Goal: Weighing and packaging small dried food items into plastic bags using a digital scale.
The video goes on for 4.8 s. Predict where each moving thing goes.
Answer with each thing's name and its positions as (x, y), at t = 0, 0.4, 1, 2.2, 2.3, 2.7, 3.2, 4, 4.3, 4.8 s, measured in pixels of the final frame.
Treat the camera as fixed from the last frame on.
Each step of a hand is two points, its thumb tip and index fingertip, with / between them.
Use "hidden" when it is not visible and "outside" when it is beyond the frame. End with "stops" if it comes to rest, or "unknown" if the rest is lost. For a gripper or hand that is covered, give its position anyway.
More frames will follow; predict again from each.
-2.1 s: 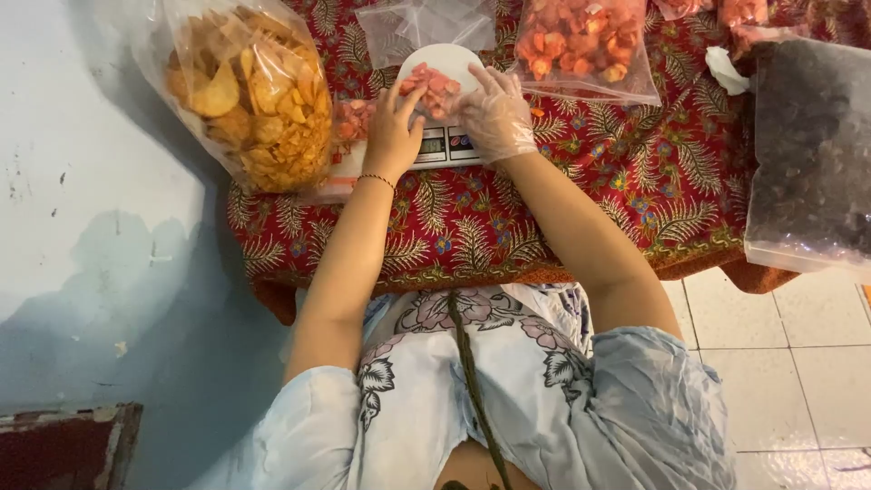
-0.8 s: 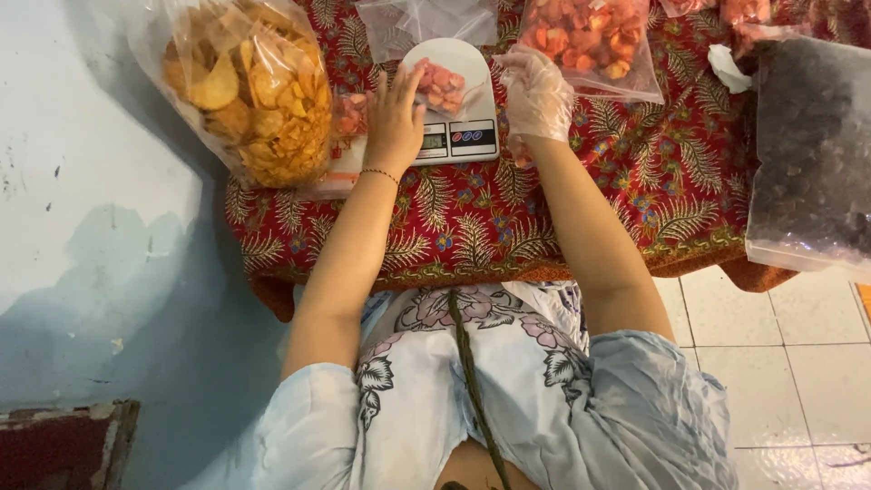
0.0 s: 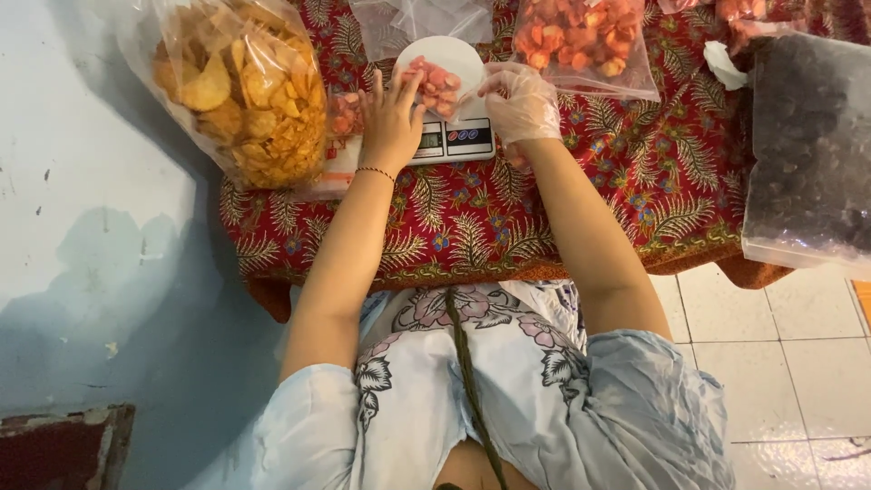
left hand: (421, 105)/(421, 69) (429, 112)/(418, 98) (443, 122)/(427, 91) (412, 108)/(417, 65) (410, 105)/(413, 92) (406, 107)/(410, 81) (407, 108)/(407, 76) stops
right hand: (493, 100)/(481, 99) (488, 106)/(473, 110) (471, 115)/(466, 114) (467, 97)/(464, 84) (476, 94)/(466, 95) (472, 106)/(459, 112) (490, 91)/(480, 93) (588, 115)/(582, 112) (609, 125)/(586, 113) (587, 86)/(567, 83)

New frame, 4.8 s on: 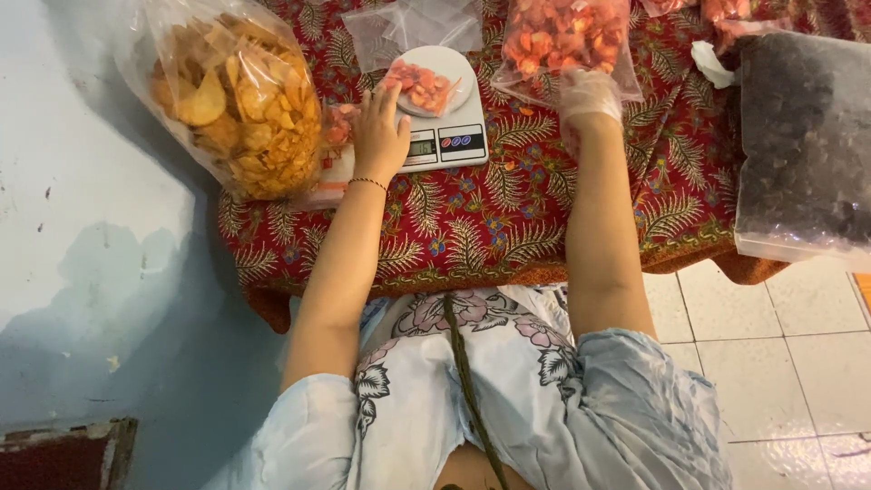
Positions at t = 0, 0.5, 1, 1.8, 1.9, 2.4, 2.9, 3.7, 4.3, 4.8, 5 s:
pinch of red-orange snack pieces: hidden hidden hidden hidden hidden hidden hidden hidden (497, 112) (459, 111) (454, 108)
left hand: (404, 117)/(398, 82) (405, 119)/(400, 86) (403, 118)/(396, 83) (398, 108)/(391, 74) (395, 107)/(390, 73) (395, 103)/(388, 73) (396, 104)/(390, 75) (402, 106)/(392, 74) (438, 128)/(433, 113) (425, 119)/(420, 116) (420, 116)/(416, 115)
right hand: (576, 91)/(557, 89) (519, 86)/(545, 48) (526, 91)/(518, 89) (539, 82)/(541, 89) (538, 79)/(540, 86) (539, 78)/(531, 69) (537, 84)/(546, 94) (553, 89)/(544, 97) (504, 119)/(484, 111) (462, 111)/(454, 107) (454, 109)/(446, 104)

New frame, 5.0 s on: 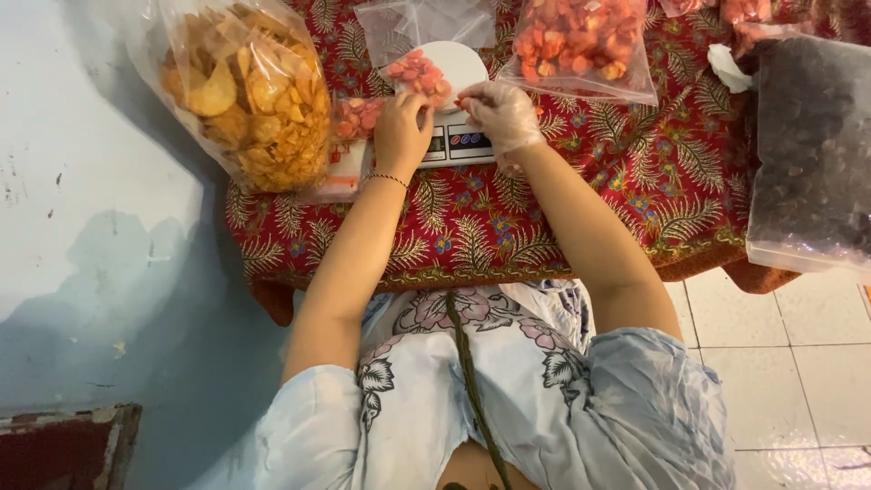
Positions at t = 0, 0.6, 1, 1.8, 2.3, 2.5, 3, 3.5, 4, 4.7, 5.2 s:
left hand: (429, 110)/(426, 109) (433, 102)/(429, 102) (429, 103)/(429, 102) (399, 96)/(410, 92) (403, 100)/(412, 96) (403, 101)/(413, 96) (404, 101)/(413, 97) (438, 130)/(437, 86) (418, 115)/(420, 71) (405, 105)/(403, 68) (400, 102)/(399, 68)
right hand: (464, 104)/(457, 99) (438, 107)/(446, 102) (436, 108)/(444, 105) (488, 95)/(478, 93) (486, 82)/(488, 83) (494, 84)/(485, 75) (502, 89)/(486, 74) (473, 114)/(454, 99) (474, 116)/(456, 88) (488, 94)/(489, 98) (498, 80)/(496, 83)

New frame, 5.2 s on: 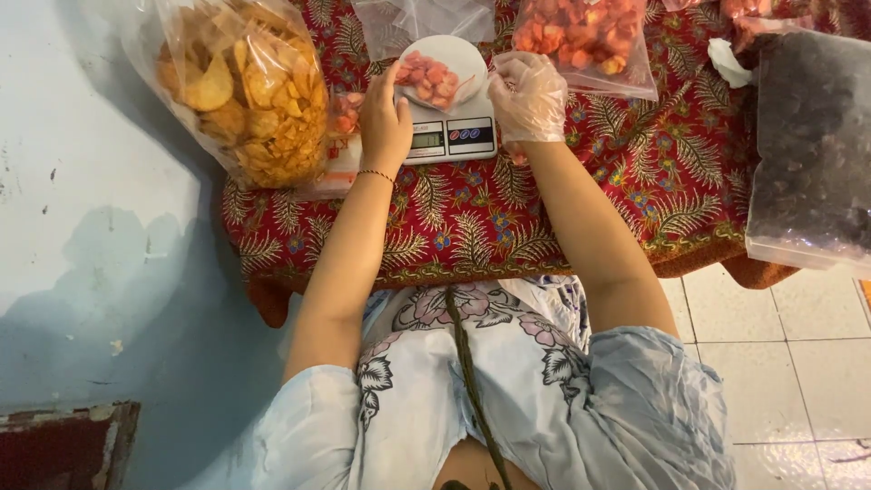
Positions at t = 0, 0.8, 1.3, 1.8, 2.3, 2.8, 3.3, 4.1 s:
small clear zip bag of red-orange snack pieces: (431, 80) (431, 80) (431, 80) (431, 83) (431, 83) (431, 81) (435, 99) (404, 91)
left hand: (399, 97)/(398, 63) (402, 101)/(402, 66) (407, 100)/(411, 48) (406, 106)/(406, 62) (409, 106)/(406, 65) (431, 101)/(429, 99) (422, 92)/(406, 75) (414, 88)/(403, 82)
right hand: (498, 75)/(496, 78) (498, 76)/(493, 79) (489, 78)/(485, 68) (491, 85)/(484, 75) (494, 84)/(484, 77) (492, 84)/(482, 76) (449, 121)/(443, 108) (551, 86)/(559, 104)

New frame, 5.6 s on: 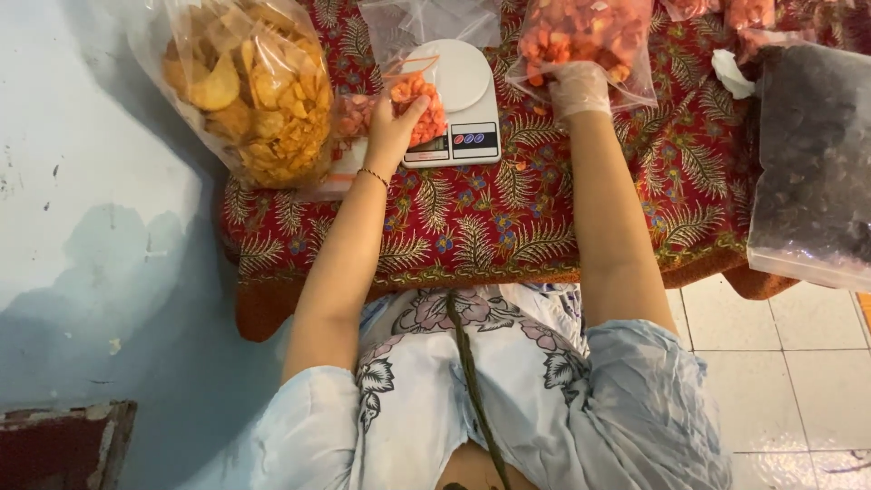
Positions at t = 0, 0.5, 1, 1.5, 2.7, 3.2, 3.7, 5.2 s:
small clear zip bag of red-orange snack pieces: (415, 103) (419, 107) (419, 108) (431, 114) (451, 160) (452, 158) (451, 157) (413, 87)
pinch of red-orange snack pieces: hidden hidden hidden (545, 80) (487, 122) hidden hidden hidden
left hand: (426, 96)/(416, 86) (431, 100)/(422, 83) (429, 100)/(419, 86) (449, 117)/(446, 97) (467, 160)/(472, 130) (466, 164)/(461, 139) (467, 156)/(469, 135) (427, 100)/(413, 79)
right hand: (560, 82)/(548, 77) (547, 89)/(547, 57) (572, 89)/(551, 84) (552, 102)/(548, 92) (487, 127)/(488, 81) (490, 129)/(480, 99) (480, 137)/(477, 101) (550, 91)/(553, 87)

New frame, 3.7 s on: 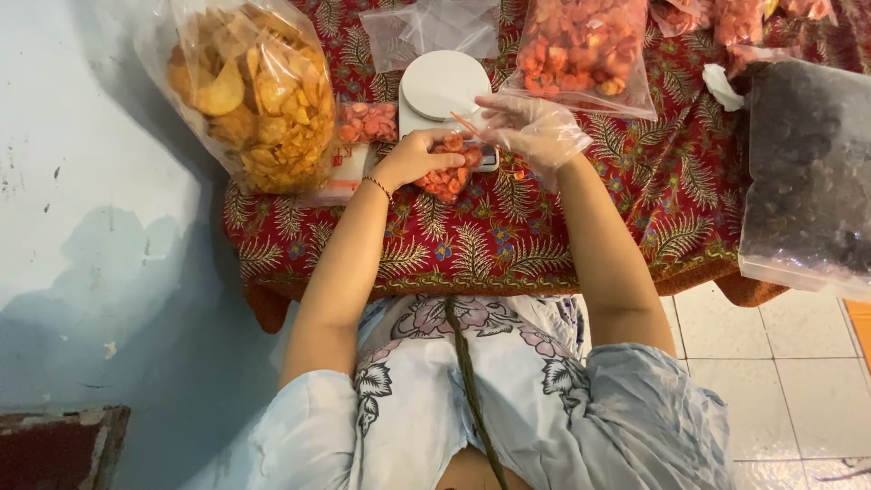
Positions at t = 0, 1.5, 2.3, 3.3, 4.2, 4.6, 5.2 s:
small clear zip bag of red-orange snack pieces: (450, 161) (414, 92) (421, 95) (444, 116) (433, 83) (438, 99) (430, 92)
pinch of red-orange snack pieces: hidden hidden (556, 88) (472, 100) hidden hidden hidden
left hand: (466, 160)/(468, 140) (427, 105)/(413, 85) (441, 114)/(423, 89) (458, 131)/(450, 109) (438, 117)/(422, 80) (436, 109)/(432, 99) (427, 111)/(418, 92)
right hand: (480, 140)/(477, 105) (547, 98)/(550, 95) (558, 93)/(545, 97) (482, 86)/(484, 88) (474, 111)/(476, 79) (466, 121)/(463, 114) (481, 102)/(484, 87)

